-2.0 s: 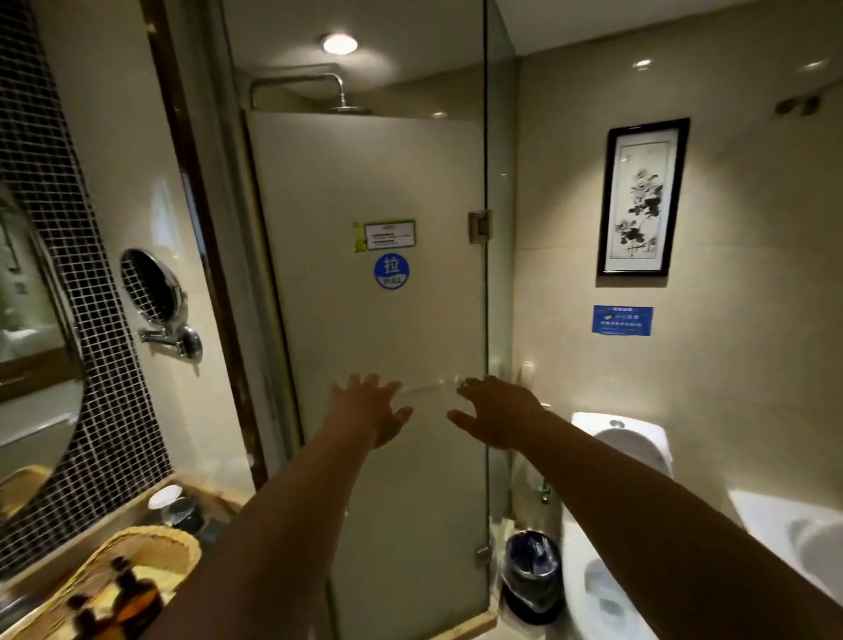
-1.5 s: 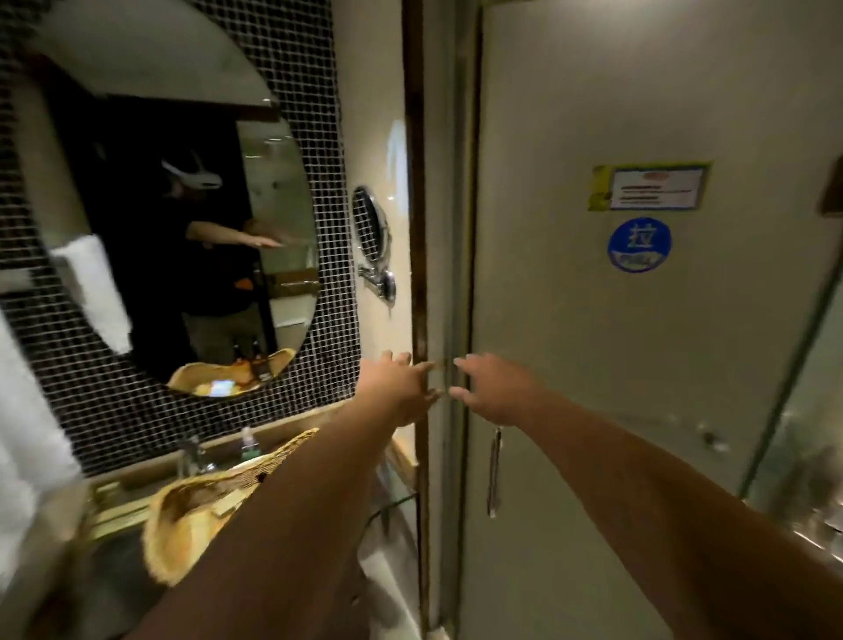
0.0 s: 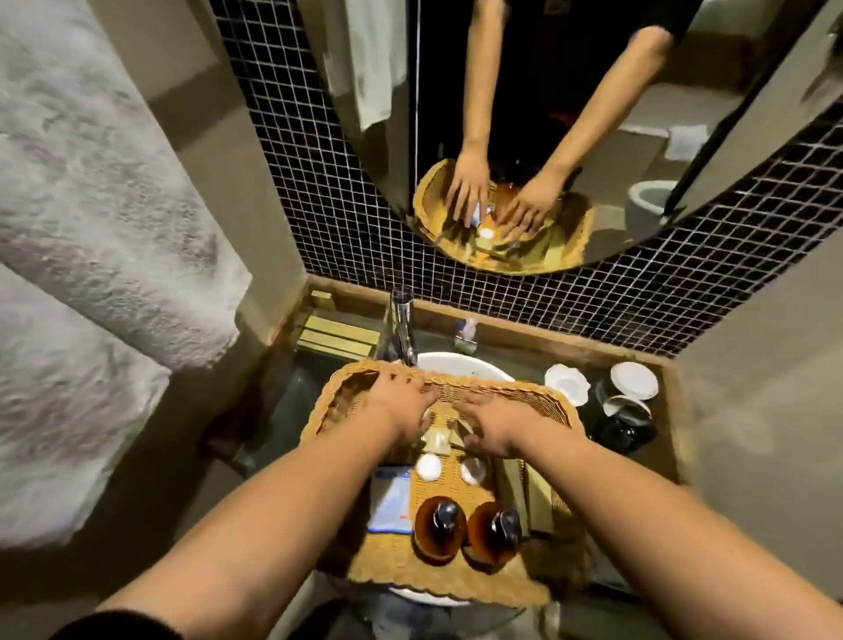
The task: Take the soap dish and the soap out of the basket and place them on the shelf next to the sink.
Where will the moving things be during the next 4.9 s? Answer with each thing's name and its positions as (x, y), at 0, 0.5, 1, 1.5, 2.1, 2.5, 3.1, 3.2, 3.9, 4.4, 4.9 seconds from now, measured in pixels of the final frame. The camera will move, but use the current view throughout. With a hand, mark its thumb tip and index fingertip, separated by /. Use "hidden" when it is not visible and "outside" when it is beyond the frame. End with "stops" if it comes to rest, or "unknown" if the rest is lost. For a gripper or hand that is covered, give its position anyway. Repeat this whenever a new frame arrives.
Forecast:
small beige soap box: hidden hidden hidden (399, 343) (331, 296) (325, 295) hidden hidden hidden hidden hidden
small beige soap box: hidden (459, 442) (459, 429) (436, 354) (369, 303) (347, 296) hidden hidden hidden hidden (339, 301)
left hand: (432, 416)/(440, 381) (423, 439)/(436, 416) (413, 434)/(434, 407) (398, 358)/(412, 329) (333, 304)/(334, 281) (325, 298)/(322, 282) (324, 309)/(321, 294) (326, 305)/(323, 291) (328, 337)/(325, 322) (326, 331)/(319, 318) (321, 326)/(316, 306)
right hand: (465, 438)/(452, 398) (474, 459)/(465, 427) (464, 442)/(457, 413) (439, 357)/(438, 335) (371, 296)/(365, 272) (338, 296)/(340, 280) (347, 305)/(343, 303) (352, 307)/(349, 308) (339, 336)/(343, 322) (336, 333)/(341, 301) (337, 321)/(348, 294)

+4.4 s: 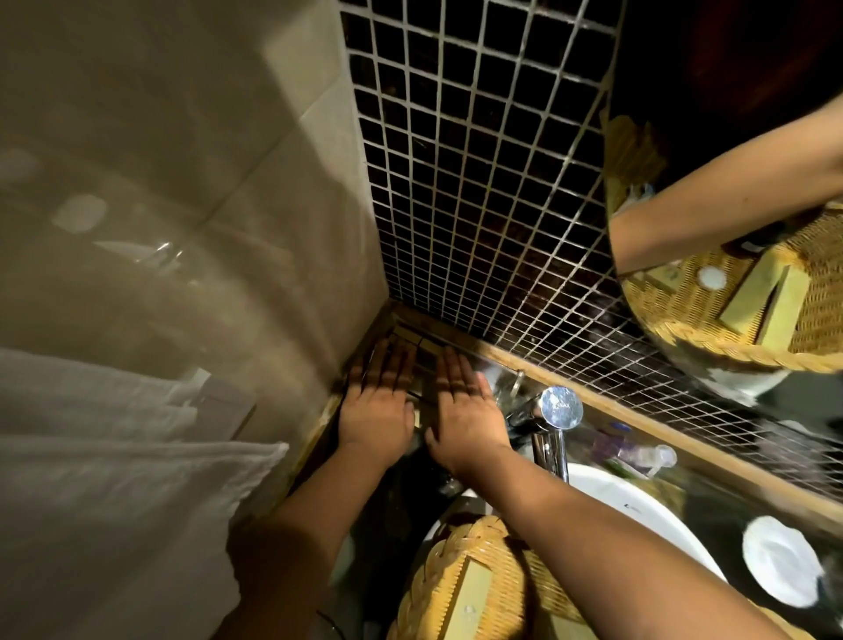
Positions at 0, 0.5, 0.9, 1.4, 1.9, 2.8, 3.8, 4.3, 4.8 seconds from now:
small beige soap box: (572, 629) (572, 629) (572, 629) (572, 629) (564, 638) (559, 523) hidden hidden hidden
left hand: (410, 400)/(400, 369) (406, 403)/(401, 362) (469, 458)/(463, 392) outside/(569, 573) outside/(555, 619) (538, 542)/(549, 512) (414, 418)/(401, 394) (413, 413)/(402, 377) (416, 409)/(409, 370)
right hand: (427, 416)/(439, 358) (435, 408)/(454, 358) (501, 470)/(534, 397) outside/(577, 563) outside/(587, 601) (593, 569)/(604, 498) (440, 389)/(438, 381) (440, 382)/(438, 367) (428, 438)/(435, 402)

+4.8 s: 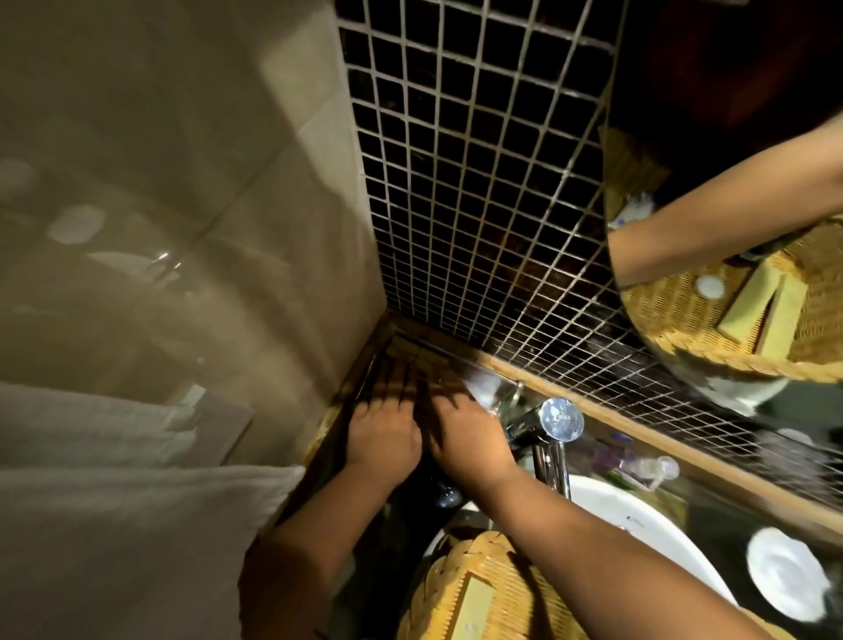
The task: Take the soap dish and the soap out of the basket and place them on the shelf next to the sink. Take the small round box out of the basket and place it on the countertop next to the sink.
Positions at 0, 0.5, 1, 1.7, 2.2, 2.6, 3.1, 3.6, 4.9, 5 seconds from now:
small round white soap: outside outside outside outside outside outside outside outside (805, 577) (799, 574)
small round white soap: outside outside outside outside outside outside outside outside (796, 578) (795, 575)
left hand: (415, 420)/(407, 381) (421, 420)/(406, 371) (517, 500)/(512, 432) outside outside outside outside outside/(770, 638) (824, 608)/(790, 562) (821, 603)/(784, 559)
right hand: (427, 450)/(433, 413) (428, 420)/(447, 369) (544, 507)/(566, 424) outside outside outside outside outside/(810, 627) (793, 595)/(778, 560) (789, 588)/(779, 554)

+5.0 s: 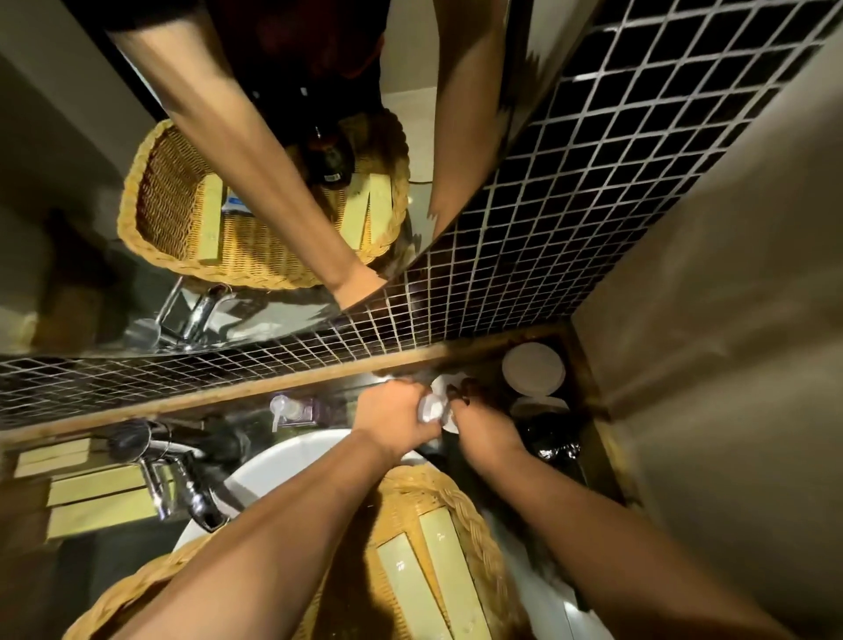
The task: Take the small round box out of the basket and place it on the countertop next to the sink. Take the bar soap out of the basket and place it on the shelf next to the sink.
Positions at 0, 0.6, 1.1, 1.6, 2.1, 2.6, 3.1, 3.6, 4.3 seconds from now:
small round white soap: (429, 408) (431, 406) (462, 403) (468, 405) (459, 404) stops
long beige toothpaste box: (453, 574) (453, 574) (453, 574) (453, 574) (453, 574) (453, 574) (453, 574) (453, 574) (443, 552)
left hand: (444, 419)/(429, 401) (445, 418)/(431, 400) (476, 416)/(461, 397) (471, 417)/(457, 408) (462, 414)/(466, 386) (448, 420)/(458, 381) (422, 466)/(420, 413) (394, 584)/(390, 526) (395, 606)/(412, 546)
right hand: (455, 415)/(449, 393) (459, 435)/(457, 399) (473, 456)/(484, 393) (483, 452)/(482, 402) (479, 458)/(476, 400) (467, 455)/(467, 393) (489, 467)/(463, 406) (419, 580)/(416, 508) (430, 633)/(430, 551)

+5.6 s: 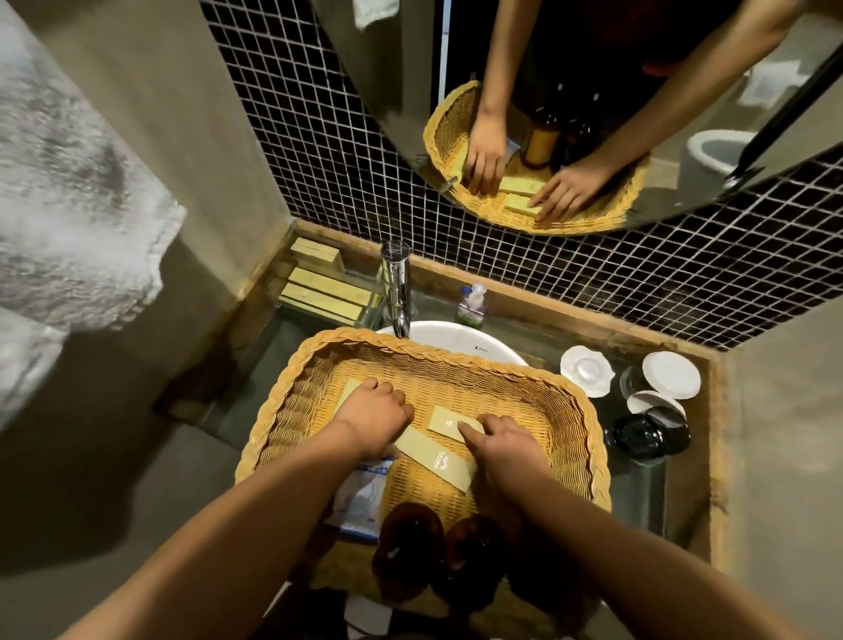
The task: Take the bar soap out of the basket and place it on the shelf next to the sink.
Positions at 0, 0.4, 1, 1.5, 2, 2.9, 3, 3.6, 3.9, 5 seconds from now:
long beige toothpaste box: (419, 449) (442, 445) (444, 415) (418, 355) (337, 294) (311, 290) (316, 293) (325, 299) (325, 302) (330, 310)
long beige toothpaste box: (468, 429) (490, 420) (489, 404) (487, 358) (423, 289) (392, 271) (400, 278) (404, 292) (410, 288) (402, 289)
left hand: (405, 450)/(406, 409) (439, 455)/(453, 428) (435, 429)/(469, 400) (393, 369)/(446, 340) (322, 311)/(364, 277) (285, 295)/(322, 293) (282, 303)/(329, 287) (299, 307)/(341, 280) (299, 312)/(342, 282) (301, 332)/(335, 296)
right hand: (476, 460)/(460, 415) (491, 448)/(483, 404) (495, 443)/(485, 392) (501, 400)/(481, 344) (421, 330)/(406, 272) (384, 323)/(370, 252) (402, 330)/(381, 259) (421, 338)/(386, 274) (426, 331)/(394, 269) (411, 334)/(382, 269)

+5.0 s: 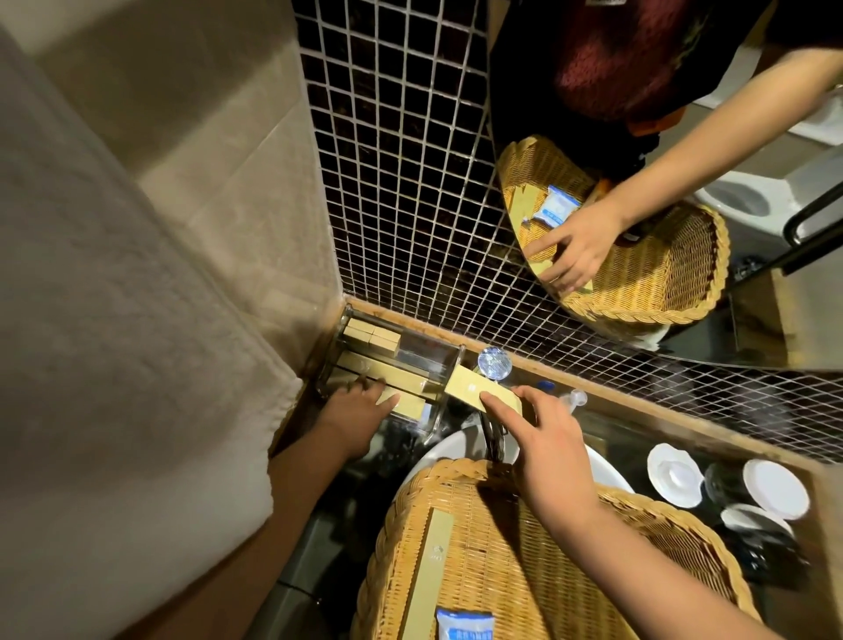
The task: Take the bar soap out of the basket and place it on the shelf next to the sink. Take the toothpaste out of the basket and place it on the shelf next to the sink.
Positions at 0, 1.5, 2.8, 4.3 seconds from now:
long beige toothpaste box: (489, 395) (384, 380) (378, 385) (409, 428)
left hand: (359, 436)/(395, 389) (343, 472)/(355, 424) (359, 461)/(365, 426) outside/(490, 613)
right hand: (521, 469)/(488, 391) (386, 407)/(361, 380) (425, 438)/(387, 382) outside/(502, 592)

